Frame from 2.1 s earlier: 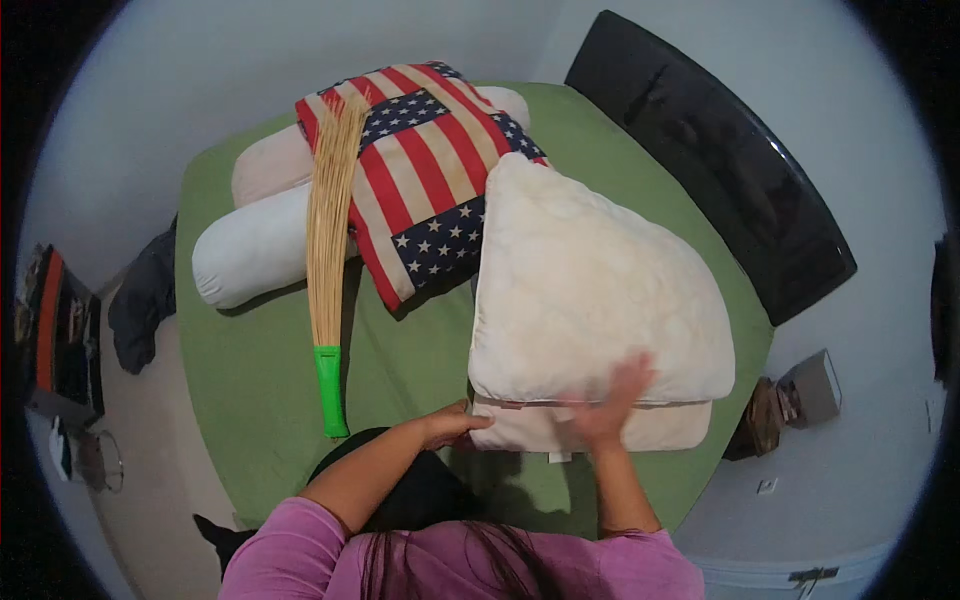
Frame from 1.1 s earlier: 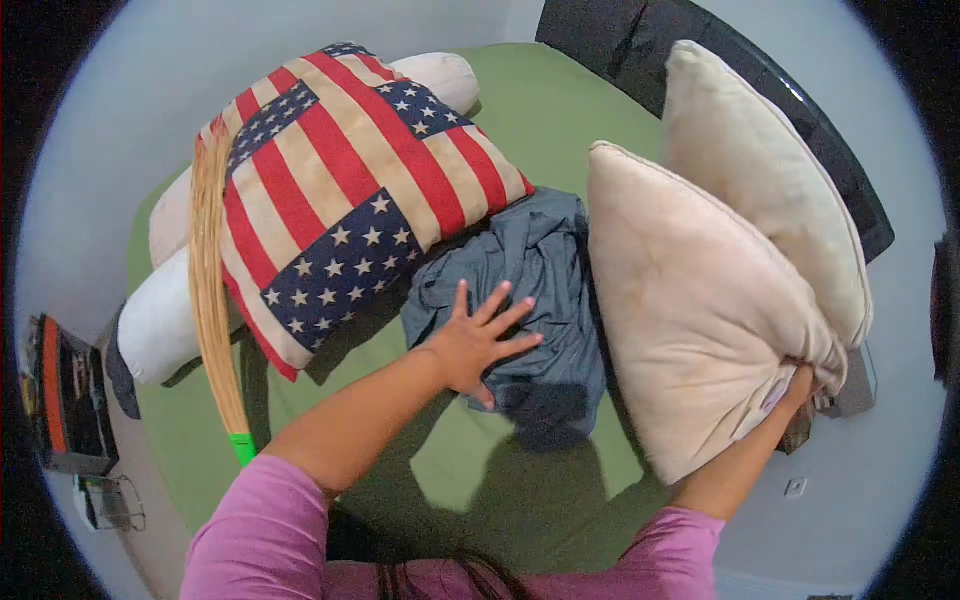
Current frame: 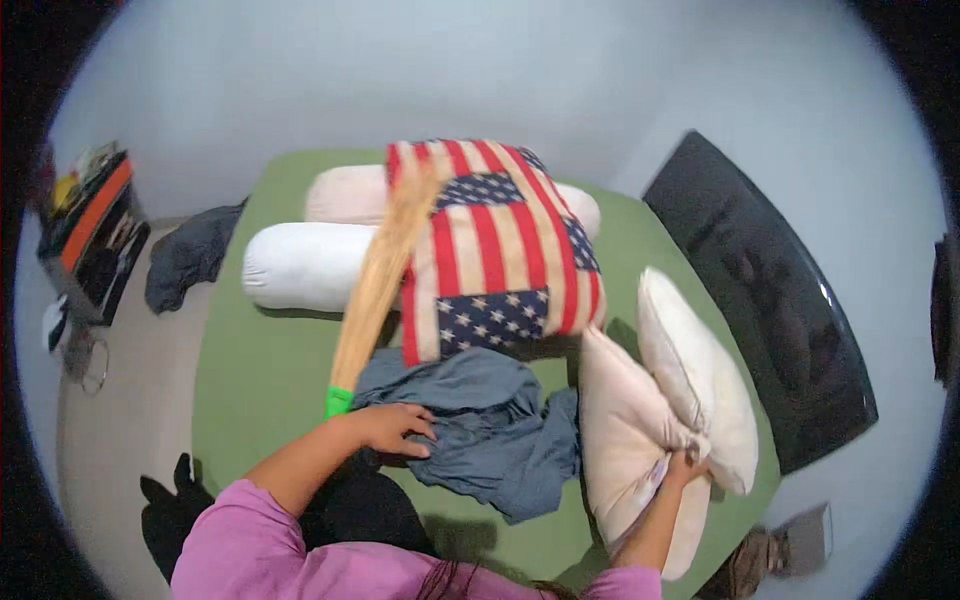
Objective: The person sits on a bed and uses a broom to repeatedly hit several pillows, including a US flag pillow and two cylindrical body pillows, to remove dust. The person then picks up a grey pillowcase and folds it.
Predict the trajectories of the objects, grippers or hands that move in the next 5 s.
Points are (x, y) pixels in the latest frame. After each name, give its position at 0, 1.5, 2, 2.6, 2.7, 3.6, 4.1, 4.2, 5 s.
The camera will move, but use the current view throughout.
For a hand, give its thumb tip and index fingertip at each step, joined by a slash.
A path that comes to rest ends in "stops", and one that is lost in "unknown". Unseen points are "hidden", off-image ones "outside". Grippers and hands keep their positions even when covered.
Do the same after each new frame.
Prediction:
cream pillow: (699, 375) (662, 389) stops
peach pillow: (633, 442) (566, 469) stops
grey pillowcase: (477, 427) (402, 420) stops
US flag pillow: (492, 252) (327, 324) (338, 335) (309, 289) (314, 292) (337, 301) (331, 297) (338, 295) (348, 305)
stick broom with green handle: (375, 292) (375, 292) (375, 292) (375, 292) (375, 292) (540, 293) (228, 359) (187, 345) (476, 183)
left hand: (415, 451)/(417, 434) (180, 383)/(224, 375) (223, 426)/(221, 405) (218, 422)/(238, 423) (222, 423)/(242, 425) (204, 411)/(216, 404) (235, 438)/(235, 421) (234, 441)/(235, 423) (238, 446)/(234, 418)
right hand: (681, 439)/(693, 435) (232, 418)/(217, 385) (447, 320)/(465, 308) (336, 380)/(363, 360) (322, 404)/(334, 389) (503, 382)/(519, 340) (278, 448)/(257, 385) (266, 428)/(241, 357) (455, 248)/(470, 231)

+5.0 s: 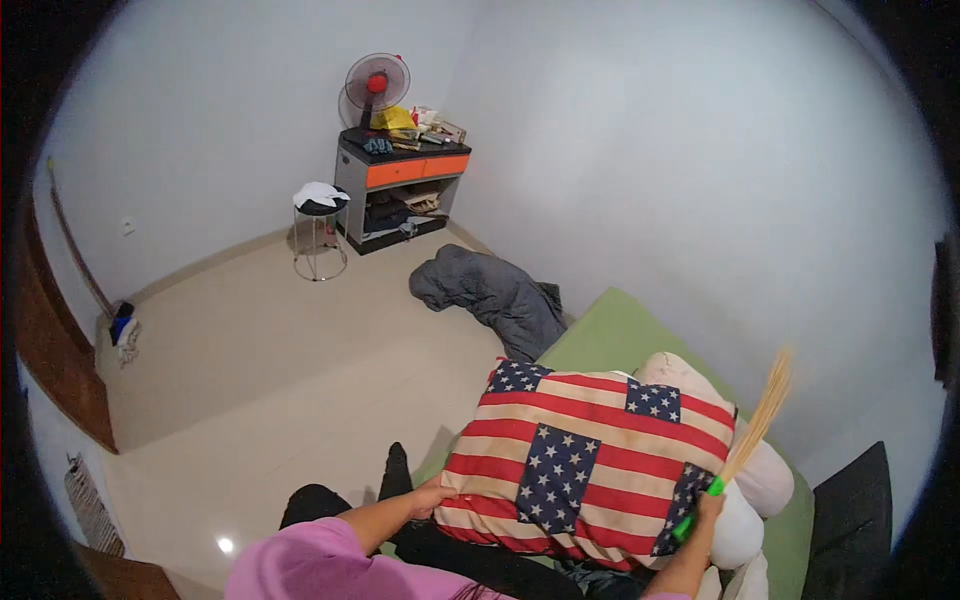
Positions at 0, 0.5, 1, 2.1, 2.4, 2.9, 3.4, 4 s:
US flag pillow: (588, 457) (620, 435) (591, 437) (605, 441) (604, 435) (611, 440) (608, 435) (597, 437)
stick broom with green handle: (738, 450) (856, 374) (554, 445) (537, 434) (564, 373) (561, 437) (532, 438) (497, 439)
left hand: (460, 499)/(470, 476) (469, 453)/(479, 438) (455, 492)/(457, 493) (437, 493)/(429, 487) stops
right hand: (702, 494)/(716, 487) (771, 430)/(788, 427) (561, 524)/(579, 506) (529, 511)/(546, 498) (570, 515)/(589, 497) (611, 544)/(626, 530) (597, 534)/(610, 513) (569, 535)/(581, 511)

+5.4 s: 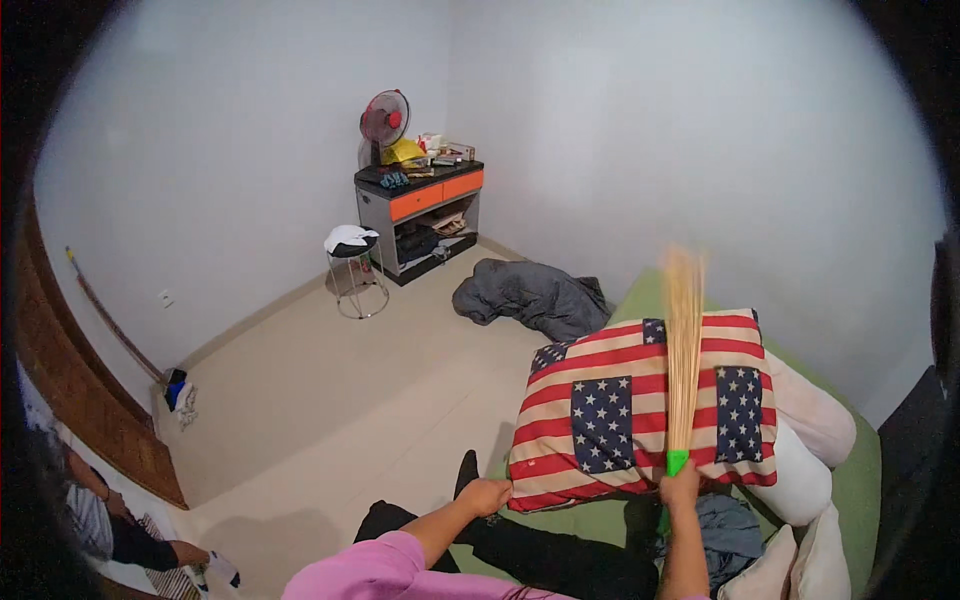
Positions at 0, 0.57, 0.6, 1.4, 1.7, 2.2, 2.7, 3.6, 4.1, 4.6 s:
US flag pillow: (642, 408) (642, 406) (642, 406) (630, 406) (624, 377) (686, 241) (647, 402) (637, 406) (637, 403) (645, 404)
stick broom with green handle: (681, 390) (715, 295) (727, 292) (754, 366) (754, 358) (912, 260) (859, 339) (719, 375) (648, 397) (579, 440)
left hand: (510, 493)/(505, 491) (509, 463)/(505, 459) (508, 449)/(504, 444) (523, 411)/(528, 404) (524, 390)/(530, 387) (531, 306)/(539, 282) (553, 482)/(545, 438) (509, 479)/(503, 479) stops
right hand: (660, 478)/(675, 466) (714, 392)/(733, 372) (721, 381)/(741, 364) (717, 390)/(722, 397) (735, 396)/(733, 396) (851, 279)/(845, 278) (777, 408)/(793, 413) (715, 450)/(736, 438) (693, 484)/(710, 461) (666, 516)/(674, 491)

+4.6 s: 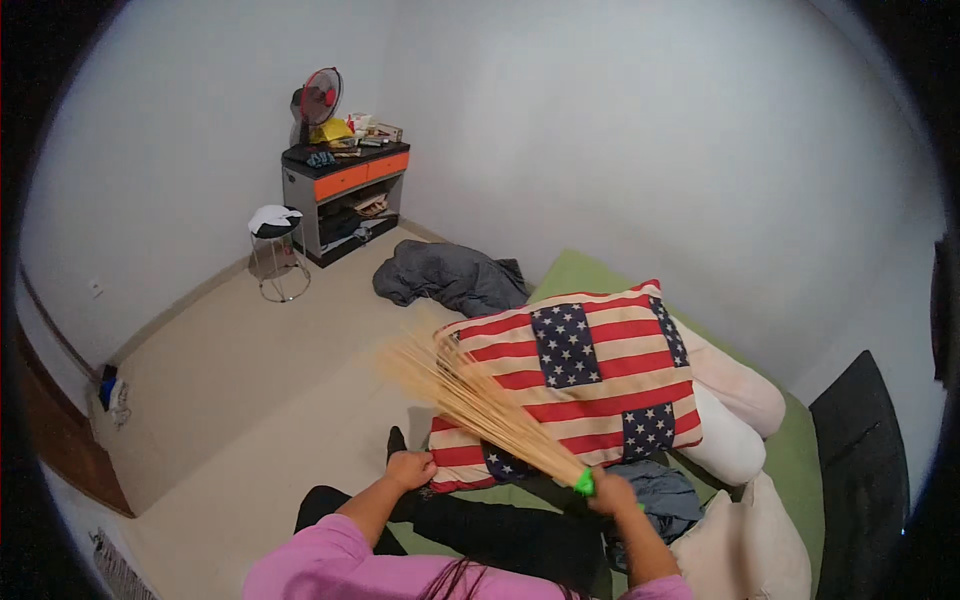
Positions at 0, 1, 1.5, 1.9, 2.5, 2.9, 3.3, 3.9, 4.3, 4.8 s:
US flag pillow: (567, 387) (567, 387) (566, 388) (565, 387) (573, 391) (731, 399) (827, 515) (793, 518) stops
stick broom with green handle: (502, 423) (537, 403) (514, 416) (693, 443) (688, 455) (688, 455) (688, 455) (677, 470) (683, 470) (674, 468)
white cylindrical body pillow: (726, 441) (726, 441) (726, 441) (726, 441) (726, 441) (726, 441) (726, 441) (726, 441) (659, 405) (646, 397)
left hand: (436, 465)/(428, 465) (432, 466)/(425, 465) (430, 464)/(424, 461) (425, 439)/(416, 432) (427, 435)/(436, 432) (558, 404)/(566, 368) (636, 442)/(638, 430) (545, 400)/(533, 382) (565, 347)/(543, 321) (559, 339)/(547, 333)
right hand: (595, 497)/(602, 473) (596, 497)/(606, 478) (599, 503)/(608, 485) (637, 502)/(665, 504) (621, 407)/(626, 416) (771, 415)/(795, 411) (826, 577)/(815, 592) (656, 492)/(685, 493) (627, 509)/(660, 504) (631, 506)/(659, 499)

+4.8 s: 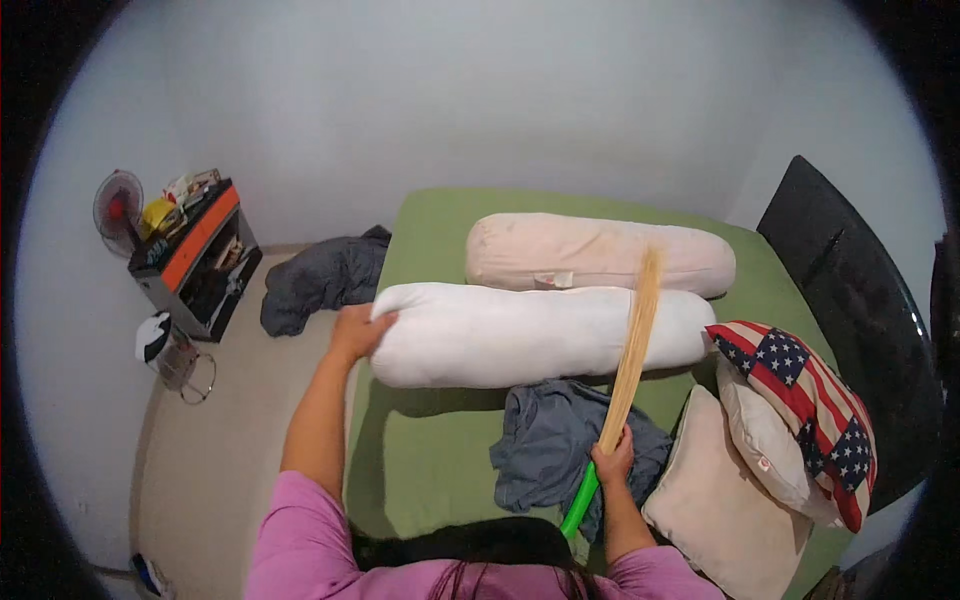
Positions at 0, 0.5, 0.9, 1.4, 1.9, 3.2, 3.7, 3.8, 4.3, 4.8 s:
stick broom with green handle: (622, 390) (619, 391) (498, 401) (448, 429) (582, 384) (426, 431) (488, 407) (424, 453) (482, 405) (477, 384)
white cylindrical body pillow: (537, 333) (447, 380) (462, 378) (452, 389) (453, 385) (439, 379) stops
left hand: (392, 322)/(382, 319) (301, 403)/(297, 404) (322, 433)/(306, 415) (338, 462)/(314, 443) (326, 483)/(312, 467) (370, 502)/(365, 494) (373, 517)/(363, 512) stops
right hand: (594, 448)/(626, 425) (601, 476)/(635, 453) (498, 458)/(514, 431) (473, 484)/(486, 459) (534, 415)/(549, 409) (448, 489)/(459, 459) (461, 469)/(482, 453) (446, 502)/(460, 477) (465, 469)/(482, 449) (457, 466)/(478, 448)

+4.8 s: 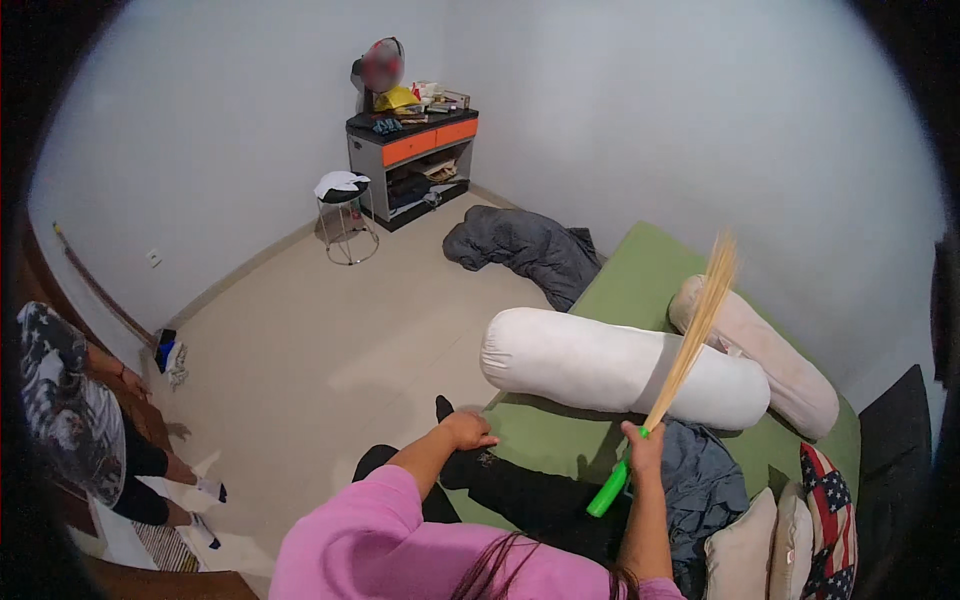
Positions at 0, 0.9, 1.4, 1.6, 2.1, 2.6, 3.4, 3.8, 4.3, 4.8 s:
stick broom with green handle: (675, 375) (551, 370) (542, 385) (657, 355) (684, 357) (674, 364) (727, 341) (729, 350) (752, 399) (811, 377)
white cylindrical body pillow: (622, 367) (622, 367) (622, 367) (622, 367) (621, 367) (620, 382) (615, 422) (617, 434) (616, 442) (632, 399)
left hand: (497, 443)/(480, 435) (493, 441)/(475, 435) (488, 443)/(471, 436) (492, 443)/(472, 438) (488, 331)/(481, 328) (529, 370)/(518, 331) (531, 413)/(516, 400) (524, 418)/(511, 383) (529, 418)/(511, 392) (541, 374)/(508, 371)
right hand: (614, 430)/(631, 426) (562, 465)/(580, 448) (559, 474)/(579, 448) (606, 438)/(630, 425) (638, 442)/(657, 425) (643, 455)/(662, 437) (699, 403)/(713, 396) (701, 411)/(729, 417) (719, 433)/(736, 448) (756, 400)/(753, 396)

